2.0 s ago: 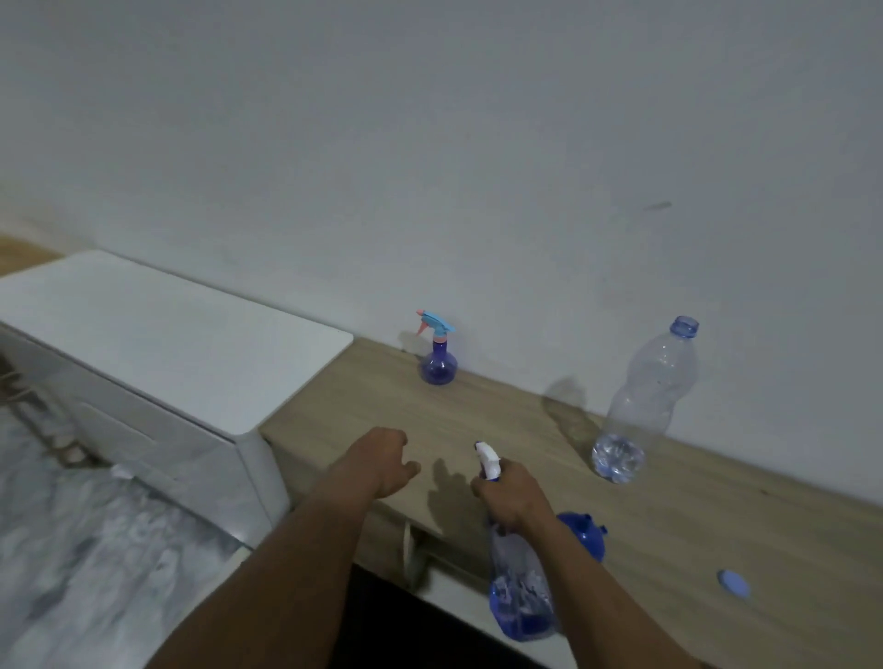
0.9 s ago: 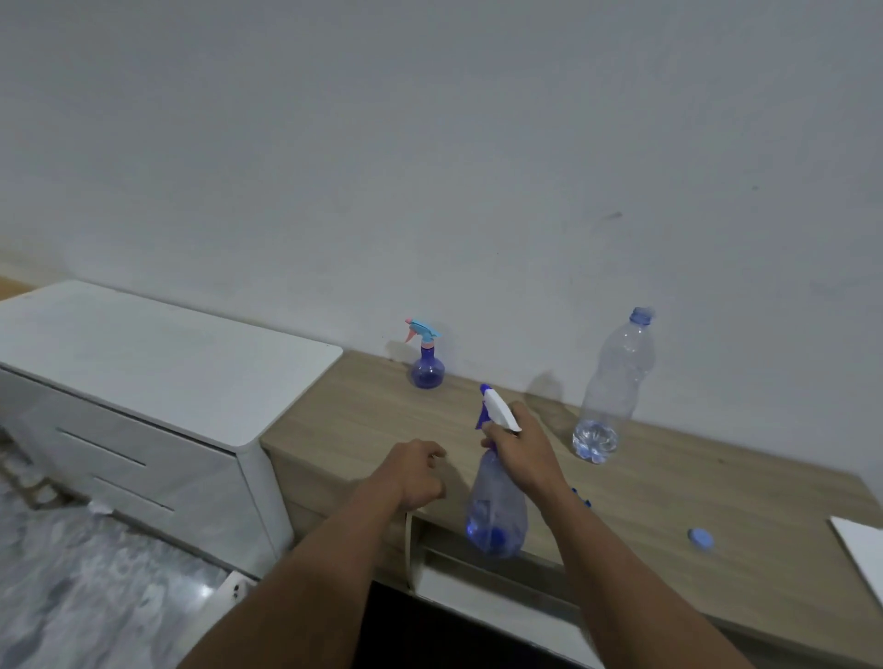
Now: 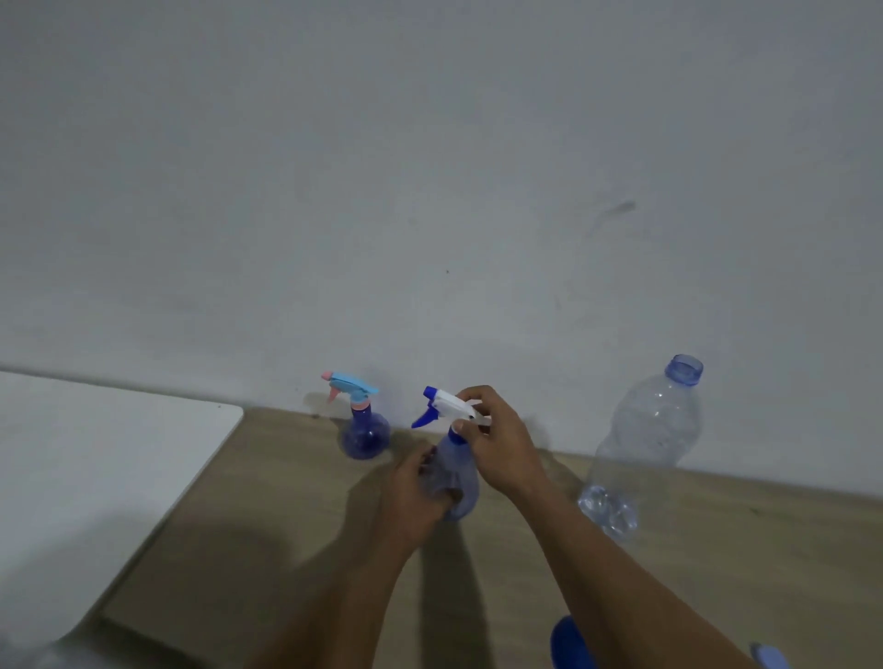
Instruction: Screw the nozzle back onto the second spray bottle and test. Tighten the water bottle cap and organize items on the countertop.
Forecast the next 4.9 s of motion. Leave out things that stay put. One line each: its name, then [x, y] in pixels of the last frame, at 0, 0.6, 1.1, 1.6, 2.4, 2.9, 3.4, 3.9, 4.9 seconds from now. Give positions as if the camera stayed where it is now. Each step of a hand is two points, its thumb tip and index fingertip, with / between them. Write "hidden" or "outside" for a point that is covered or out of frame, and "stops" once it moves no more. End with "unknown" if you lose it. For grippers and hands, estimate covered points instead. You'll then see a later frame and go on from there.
blue spray bottle with white nozzle: [453, 462] [440, 421] stops
large clear plastic water bottle: [642, 448] [642, 448] [642, 448] [642, 448] [640, 453] [654, 466] [654, 468] [652, 464] [649, 461]
small blue bottle cap: [770, 657] [770, 657] [770, 657] [769, 646] [767, 628] [772, 374] [699, 373] [705, 370] [696, 367]
left hand: [453, 493]/[437, 454] [439, 444]/[422, 414] [456, 473]/[444, 454] [615, 507]/[586, 435] [668, 502]/[608, 433] [682, 482]/[631, 430] [666, 488]/[636, 441] [660, 491]/[638, 443] [666, 476]/[629, 434]
right hand: [461, 426]/[459, 406] [442, 390]/[448, 363] [486, 461]/[507, 438] [684, 599]/[709, 581] [782, 650]/[772, 648] [789, 379]/[765, 361] [720, 379]/[690, 359] [721, 378]/[722, 395] [694, 370]/[689, 367]

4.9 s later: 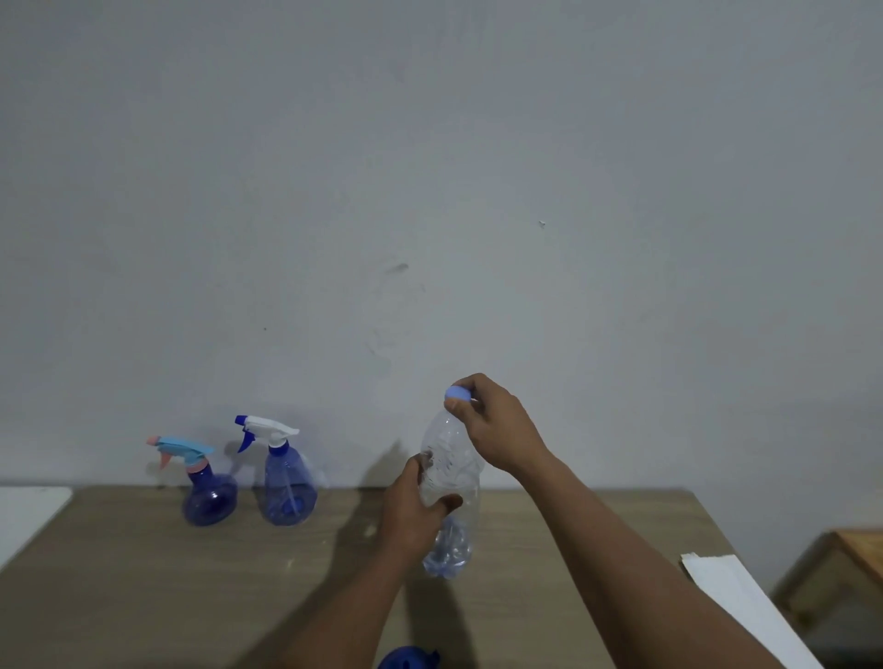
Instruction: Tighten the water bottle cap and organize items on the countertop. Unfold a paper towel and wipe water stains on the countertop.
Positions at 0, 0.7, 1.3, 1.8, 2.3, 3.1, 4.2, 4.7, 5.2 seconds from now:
large clear plastic water bottle: [450, 483] [452, 481] [452, 480] [448, 474] [447, 471] [451, 433] [449, 469] stops
small blue bottle cap: [458, 395] [461, 396] [461, 395] [453, 400] [451, 397] [454, 362] stops
blue plastic funnel: [408, 659] [408, 659] [408, 659] [408, 659] outside [381, 513] [372, 506] [372, 506] hidden
left hand: [460, 494]/[435, 461] [465, 491]/[438, 462] [466, 490]/[440, 467] [446, 580]/[429, 536] outside/[409, 655] [382, 527]/[371, 498] [578, 540]/[587, 508] [694, 587]/[707, 560] [707, 605]/[721, 593]
right hand: [451, 397]/[452, 395] [446, 397]/[457, 391] [453, 398]/[461, 392] [441, 462]/[467, 389] [439, 458]/[466, 383] [439, 413]/[467, 355] [659, 594]/[677, 614] [766, 648]/[781, 662] [768, 656]/[763, 656]

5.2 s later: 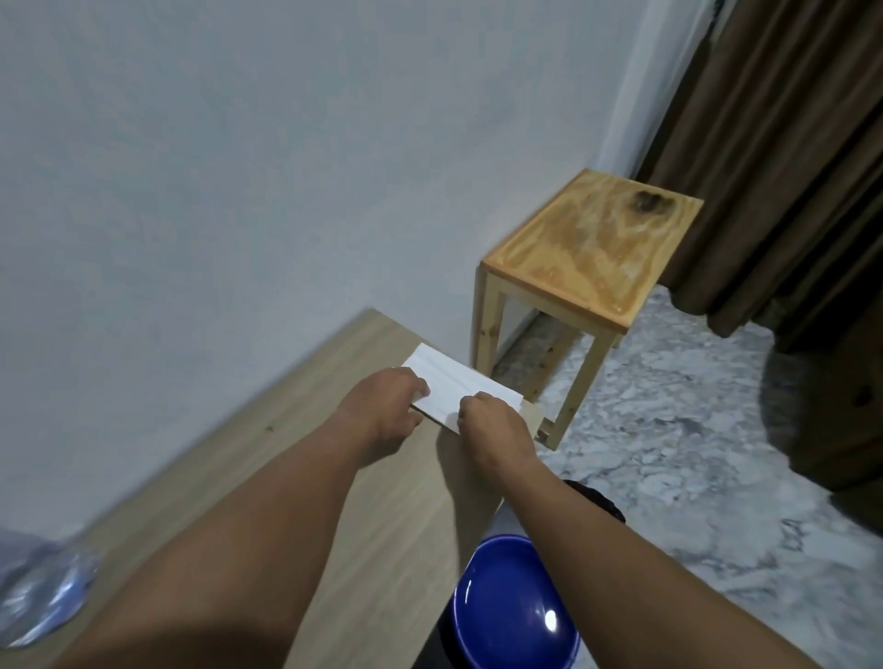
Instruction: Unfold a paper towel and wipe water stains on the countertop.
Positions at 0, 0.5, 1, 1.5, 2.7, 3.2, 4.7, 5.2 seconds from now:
white paper towel: [455, 388] [456, 386] [459, 384] [449, 386] [452, 328] [445, 326] outside outside
left hand: [417, 412]/[424, 388] [416, 408]/[424, 391] [416, 389]/[417, 395] [423, 337]/[427, 339] [401, 238]/[414, 239] [393, 240]/[406, 244] unknown
right hand: [469, 416]/[467, 418] [460, 414]/[464, 410] [453, 407]/[463, 401] [496, 351]/[484, 351] [506, 252]/[486, 258] [505, 241]/[488, 250] unknown

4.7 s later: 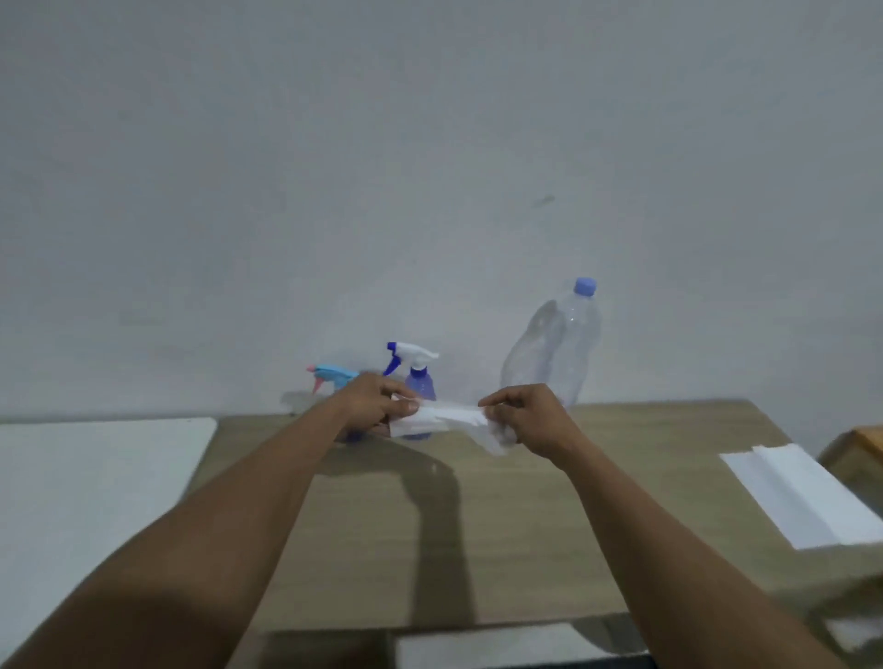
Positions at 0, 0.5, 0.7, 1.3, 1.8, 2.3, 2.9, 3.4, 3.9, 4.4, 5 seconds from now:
white paper towel: [448, 419] [355, 508] [348, 512] [338, 534] [395, 502] [503, 488] [577, 498] [542, 541] [422, 520] [320, 549] [453, 577]
left hand: [413, 409]/[417, 405] [332, 445]/[331, 446] [325, 455]/[323, 452] [333, 506]/[337, 478] [389, 490]/[383, 460] [500, 479]/[485, 448] [570, 501]/[557, 471] [531, 550]/[524, 508] [411, 528]/[410, 487] [311, 564]/[306, 520] [449, 591]/[429, 545]
right hand: [495, 414]/[483, 413] [397, 449]/[390, 451] [385, 454]/[379, 450] [352, 512]/[354, 499] [401, 489]/[410, 459] [509, 478]/[509, 449] [589, 501]/[583, 471] [556, 554]/[562, 521] [427, 534]/[442, 495] [317, 558]/[341, 522] [480, 589]/[462, 549]

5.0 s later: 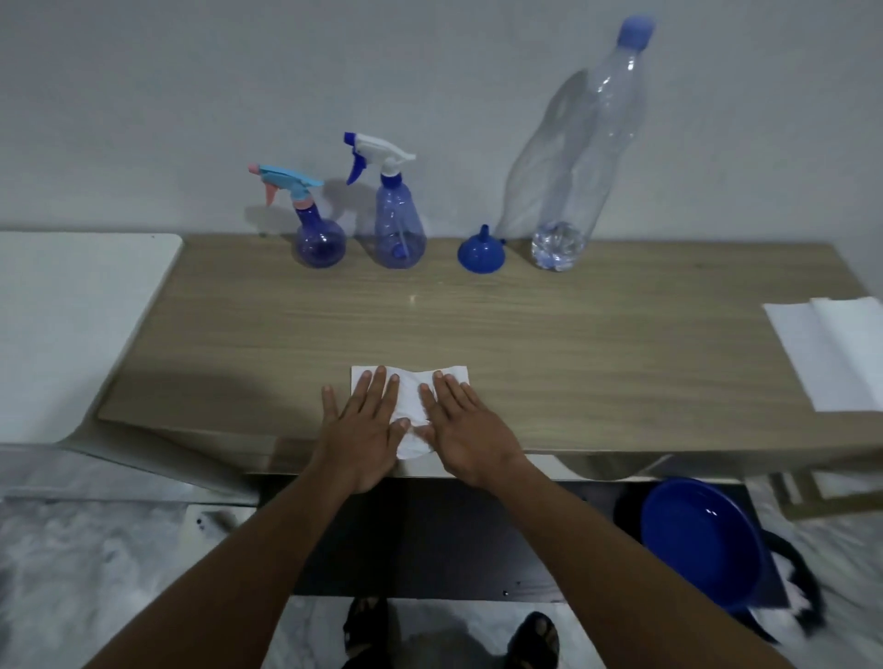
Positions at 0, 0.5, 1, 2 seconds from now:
white paper towel: [410, 404] [542, 399] [619, 416] outside
left hand: [403, 416]/[391, 373] [539, 404]/[517, 364] [614, 420]/[606, 383] outside
right hand: [428, 418]/[428, 380] [579, 407]/[551, 370] [655, 437]/[631, 397] outside

